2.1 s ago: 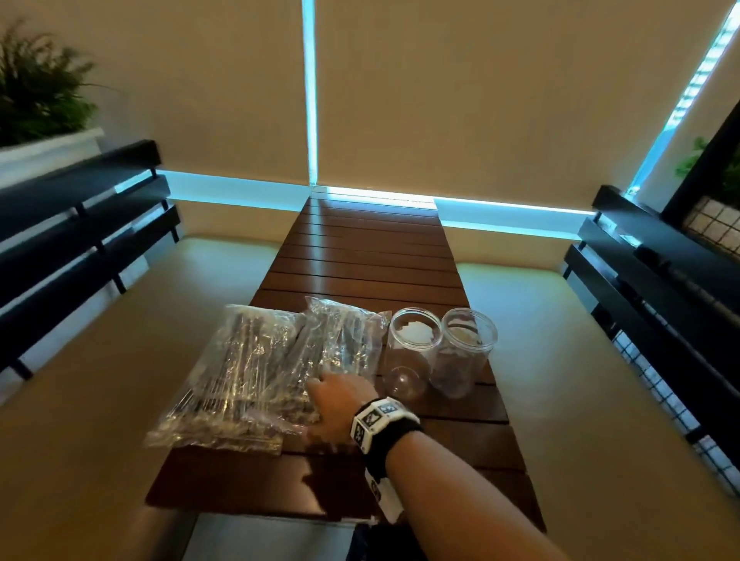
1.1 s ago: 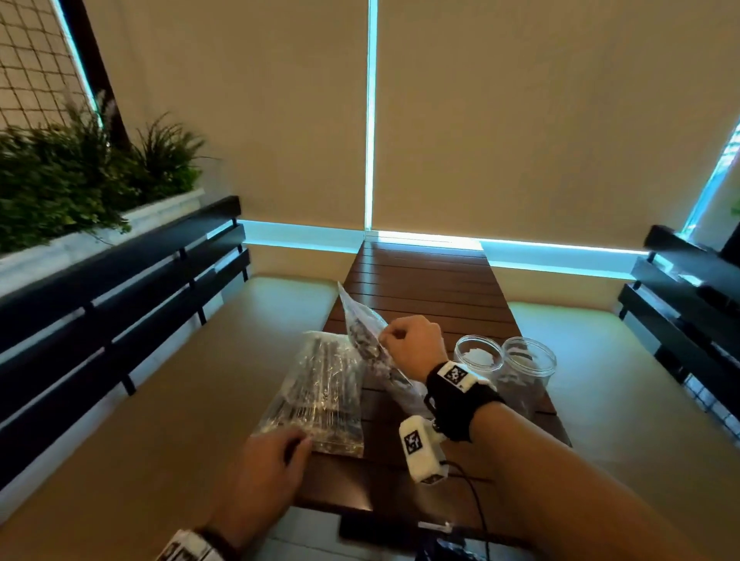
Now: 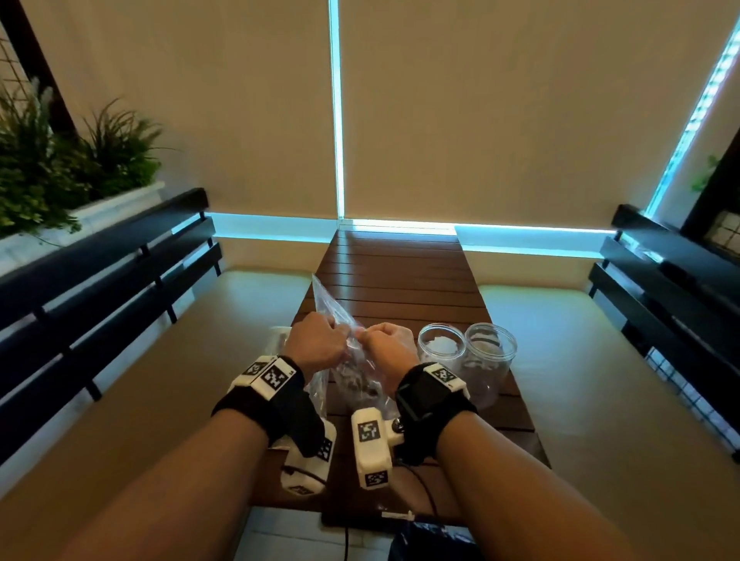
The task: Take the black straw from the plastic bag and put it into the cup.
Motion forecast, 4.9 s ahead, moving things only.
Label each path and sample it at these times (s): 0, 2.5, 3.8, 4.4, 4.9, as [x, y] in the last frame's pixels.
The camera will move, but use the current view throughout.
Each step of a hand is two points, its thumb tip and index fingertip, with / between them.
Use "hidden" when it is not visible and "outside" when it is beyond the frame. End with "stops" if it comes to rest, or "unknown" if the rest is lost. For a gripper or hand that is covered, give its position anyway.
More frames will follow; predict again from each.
clear zip bag of black straws: [353, 359] [380, 377] [381, 386] stops
bunch of wrapped black straws: hidden hidden [389, 338] [378, 339] [385, 308]
left hand: [347, 328]/[344, 347] [360, 359]/[367, 341] [376, 376]/[376, 351] [379, 347]/[381, 344] [383, 353]/[381, 350]
right hand: [354, 333]/[358, 340] [382, 331]/[378, 325] [374, 311]/[373, 309] [358, 333]/[379, 326] [366, 292]/[380, 291]

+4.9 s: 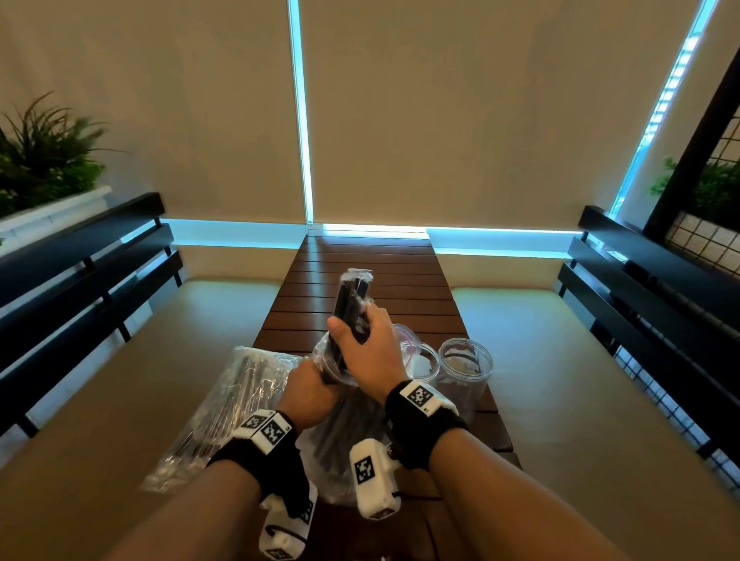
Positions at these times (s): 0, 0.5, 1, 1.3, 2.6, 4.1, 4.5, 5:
clear zip bag of black straws: [347, 423] [346, 428] [361, 424] [352, 406] [353, 392] [344, 411] [342, 409] [343, 415]
bunch of wrapped black straws: [348, 335] [373, 305] [495, 237] [518, 252] [414, 361] hidden hidden hidden
left hand: [348, 383]/[347, 379] [360, 391]/[356, 399] [360, 378]/[366, 369] [342, 367]/[346, 360] [357, 347]/[353, 336] [335, 348]/[346, 352] [335, 347]/[338, 341] [328, 356]/[337, 353]
right hand: [325, 319]/[342, 315] [345, 305]/[351, 311] [441, 212]/[449, 215] [471, 227]/[476, 231] [395, 320]/[406, 305] [345, 364]/[348, 351] [332, 354]/[345, 359] [355, 365]/[347, 367]

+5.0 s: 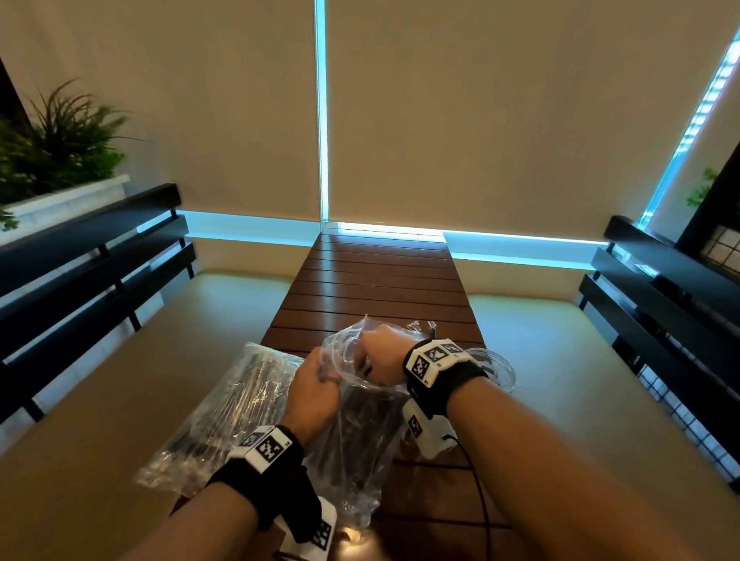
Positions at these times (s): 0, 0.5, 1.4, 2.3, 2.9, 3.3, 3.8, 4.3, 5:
clear zip bag of black straws: [353, 426] [363, 416] [357, 420] [357, 421] [361, 418] [359, 400] [345, 389] [350, 393] [353, 395]
bunch of wrapped black straws: hidden [354, 363] [358, 356] [374, 305] [418, 266] [505, 219] [465, 291] [433, 345] [424, 384]
left hand: [339, 360]/[349, 358] [356, 375]/[350, 353] [360, 375]/[353, 334] [361, 374]/[374, 357] [357, 356]/[354, 356] [341, 350]/[340, 357] [323, 348]/[327, 332] [326, 351]/[331, 344] [330, 354]/[336, 352]
right hand: [367, 372]/[358, 374] [342, 354]/[354, 324] [338, 330]/[336, 336] [341, 288]/[350, 306] [405, 223]/[406, 245] [507, 171]/[505, 193] [447, 248]/[453, 266] [407, 325]/[430, 313] [408, 333]/[406, 332]

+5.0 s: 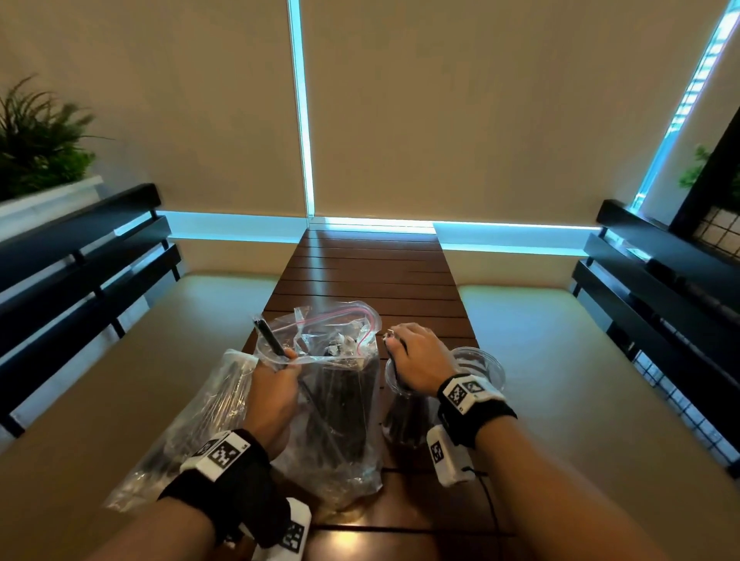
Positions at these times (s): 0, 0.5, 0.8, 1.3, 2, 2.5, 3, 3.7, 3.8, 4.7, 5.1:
clear zip bag of black straws: [332, 405] [332, 406] [333, 414] [337, 420] [335, 418] [329, 421] [324, 425] [333, 424] [338, 422] [336, 421] [327, 424]
bunch of wrapped black straws: hidden hidden hidden hidden [325, 368] [323, 352] [310, 349] [342, 314] [339, 315] [411, 270] [380, 296]
left hand: [306, 362]/[313, 359] [304, 363]/[309, 348] [318, 353]/[312, 345] [312, 366]/[316, 339] [323, 359]/[315, 341] [306, 372]/[318, 364] [320, 373]/[318, 353] [340, 376]/[326, 369] [339, 373]/[332, 365] [329, 368]/[333, 366] [318, 391]/[326, 388]
right hand: [390, 335]/[389, 333] [386, 301]/[381, 294] [334, 364]/[337, 367] [347, 374]/[349, 374] [330, 357]/[312, 347] [316, 324]/[317, 321] [289, 336]/[287, 316] [320, 302]/[330, 289] [304, 318]/[327, 295] [391, 254]/[403, 250] [350, 292]/[363, 288]

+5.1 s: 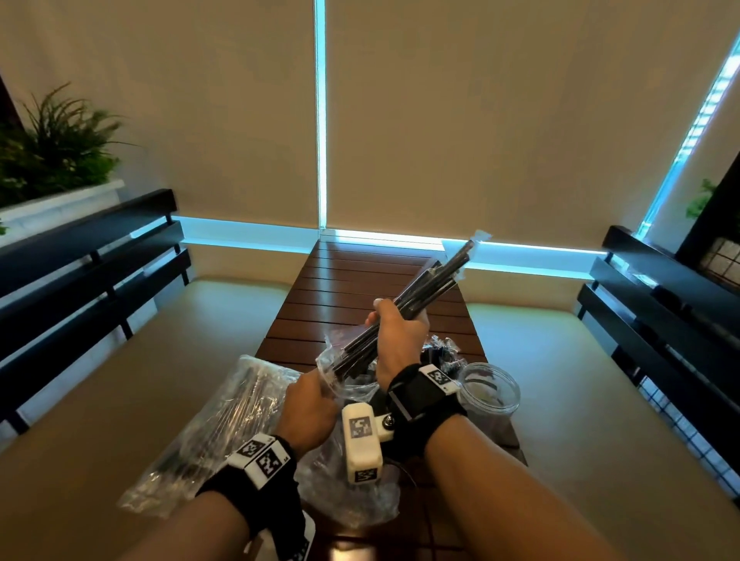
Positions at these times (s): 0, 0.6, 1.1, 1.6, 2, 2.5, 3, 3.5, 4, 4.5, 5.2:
clear zip bag of black straws: [347, 434] [335, 421] [340, 421] [349, 423] [349, 423] [350, 424] [348, 424] [351, 424] [353, 429] [360, 437] [366, 441]
bunch of wrapped black straws: [405, 310] [467, 300] [445, 322] [459, 342] [437, 344] [449, 342] [439, 372] [433, 393] hidden hidden hidden
left hand: [339, 400]/[347, 398] [306, 387]/[325, 380] [317, 384]/[330, 372] [324, 384]/[333, 369] [325, 385]/[336, 370] [322, 388]/[334, 374] [321, 386]/[332, 373] [325, 385]/[339, 374] [339, 378]/[340, 363] [374, 386]/[364, 359] [366, 418]/[359, 371]
right hand: [376, 305]/[388, 301] [442, 289]/[453, 288] [425, 310]/[439, 321] [441, 325]/[451, 324] [412, 345]/[425, 345] [434, 294]/[458, 281] [435, 298]/[439, 269] [416, 341]/[413, 349] [360, 339]/[346, 341] [373, 393]/[367, 387] [361, 386]/[371, 377]

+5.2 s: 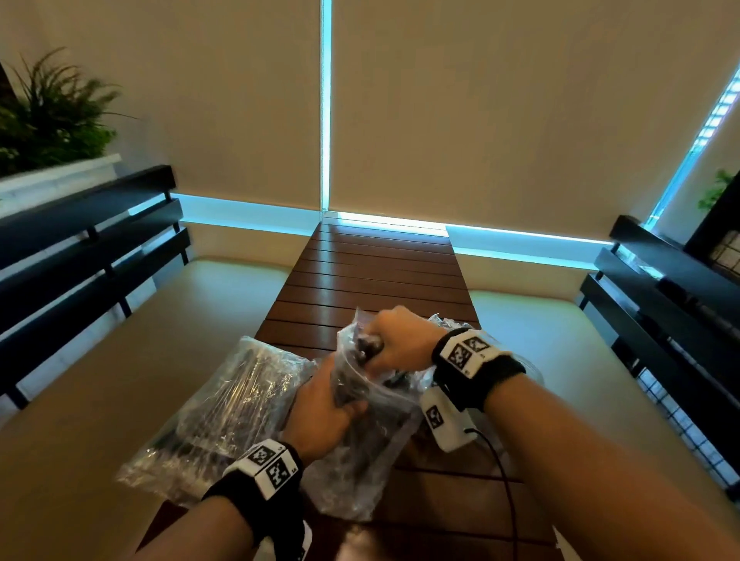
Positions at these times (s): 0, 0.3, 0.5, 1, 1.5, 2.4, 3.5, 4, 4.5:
clear zip bag of black straws: [365, 426] [359, 417] [352, 415] [336, 403] [336, 400] [360, 396] [398, 410] stops
flat plastic pack of wrapped straws: [225, 419] [225, 419] [225, 419] [225, 419] [220, 420] [274, 434] stops
bunch of wrapped black straws: [368, 372] [351, 365] [339, 359] [314, 339] [325, 329] [404, 259] [408, 215] [431, 204] [449, 242]
left hand: [367, 403]/[361, 356] [346, 381]/[347, 354] [339, 375]/[336, 344] [308, 378]/[330, 367] [280, 442]/[273, 396] [315, 378]/[328, 374] [417, 231]/[409, 219] [477, 214]/[449, 219] [453, 266]/[451, 261]
right hand: [363, 371]/[373, 362] [325, 358]/[332, 346] [315, 347]/[317, 335] [281, 327]/[296, 311] [303, 307]/[315, 295] [414, 189]/[431, 187] [420, 159]/[425, 164] [440, 229]/[386, 241] [506, 226]/[445, 237]

